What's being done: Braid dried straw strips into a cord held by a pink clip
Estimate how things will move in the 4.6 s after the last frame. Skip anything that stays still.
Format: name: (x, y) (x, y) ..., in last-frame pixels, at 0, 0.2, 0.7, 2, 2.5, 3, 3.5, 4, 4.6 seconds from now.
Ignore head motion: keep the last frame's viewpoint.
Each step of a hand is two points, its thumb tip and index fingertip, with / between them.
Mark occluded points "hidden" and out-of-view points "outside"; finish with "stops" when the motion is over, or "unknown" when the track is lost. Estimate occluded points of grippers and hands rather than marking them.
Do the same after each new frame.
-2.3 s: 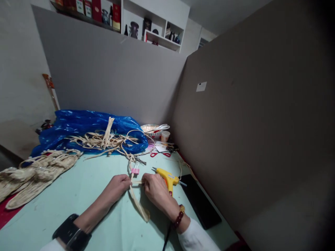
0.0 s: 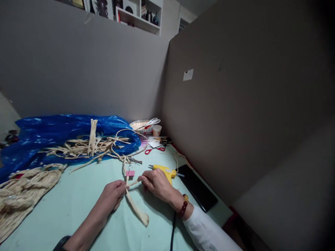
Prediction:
left hand: (132, 183)/(125, 190) (133, 184)/(126, 191) (135, 184)/(126, 195) (137, 190)/(134, 188) (128, 187)/(126, 198) (137, 200)/(141, 203) (135, 187)/(135, 182) (132, 186)/(132, 184) (138, 185)/(131, 193)
right hand: (140, 177)/(144, 188) (142, 179)/(140, 183) (137, 185)/(140, 190) (131, 186)/(136, 196) (133, 187)/(134, 193) (133, 189)/(134, 195) (134, 189)/(133, 196) (133, 189)/(131, 196) (138, 191)/(135, 186)

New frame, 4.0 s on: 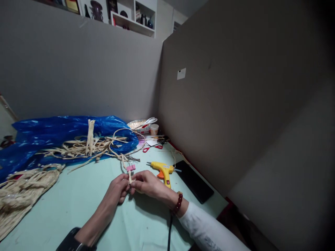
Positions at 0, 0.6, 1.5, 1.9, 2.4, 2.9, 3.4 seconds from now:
left hand: (131, 181)/(131, 180) (136, 180)/(129, 188) unknown
right hand: (131, 184)/(129, 191) (136, 186)/(133, 182) (131, 203)/(128, 197) (136, 177)/(135, 178) (134, 183)/(134, 191) (134, 184)/(132, 189) (132, 184)/(132, 187)

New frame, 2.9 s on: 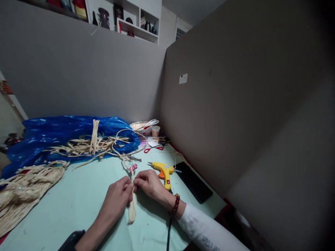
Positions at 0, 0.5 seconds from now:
left hand: (133, 183)/(132, 192) (137, 186)/(138, 195)

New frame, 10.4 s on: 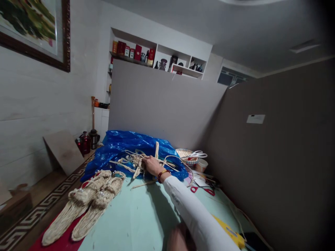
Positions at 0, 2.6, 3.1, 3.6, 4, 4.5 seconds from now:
wide dried straw strip: hidden hidden hidden hidden (171, 129) (212, 218)
right hand: (147, 164)/(142, 165) (136, 162)/(136, 158) (137, 167)/(136, 166) (140, 165)/(140, 167) (171, 129)/(171, 128) (221, 231)/(214, 229)

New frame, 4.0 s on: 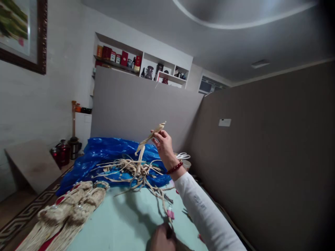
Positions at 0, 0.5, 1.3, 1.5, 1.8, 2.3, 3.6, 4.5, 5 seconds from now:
braided straw cord: (171, 223) (171, 226) (179, 235) (179, 238) (178, 237) (178, 237) (180, 238) (177, 236) (179, 234)
wide dried straw strip: (153, 135) (188, 214) (180, 232) (181, 235) (181, 240) (181, 240) (182, 248) outside (191, 247)
left hand: (172, 234)/(176, 235) (181, 232)/(176, 236) (185, 234)/(176, 239) (184, 235)/(176, 244) (186, 236)/(180, 239) (186, 236)/(181, 239) (184, 241)/(183, 235) (185, 235)/(178, 240) (181, 233)/(175, 240)
right hand: (153, 135)/(154, 134) (196, 225)/(189, 223) (184, 237)/(180, 227) (184, 241)/(181, 234) (185, 243)/(182, 237) (183, 241)/(182, 238) (181, 242)/(182, 236) (181, 249)/(181, 244) outside

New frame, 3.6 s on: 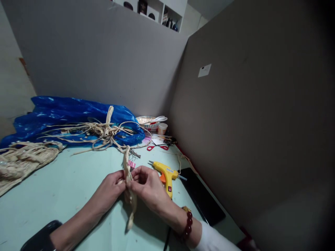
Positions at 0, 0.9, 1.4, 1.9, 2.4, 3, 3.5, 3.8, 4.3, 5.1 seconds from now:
braided straw cord: (129, 180) (126, 178) (125, 176) (122, 172) (125, 173) (126, 174) (128, 174) stops
wide dried straw strip: (130, 187) (130, 189) (136, 185) (134, 183) (142, 178) (146, 174) (136, 176) (174, 185) (171, 181) (175, 193)
left hand: (135, 182)/(137, 178) (134, 177)/(129, 182) (130, 176)/(125, 182) (128, 172)/(119, 180) (131, 173)/(126, 180) (130, 172)/(126, 178) (132, 173)/(128, 181) (133, 176)/(133, 179) (135, 180)/(135, 179) (132, 178)/(132, 180)
right hand: (126, 182)/(132, 178) (127, 187)/(130, 184) (137, 190)/(127, 193) (140, 194)/(132, 199) (158, 152)/(153, 160) (167, 148)/(161, 154) (138, 180)/(135, 182) (138, 173)/(139, 182) (136, 179)/(135, 180) (135, 181)/(132, 180)

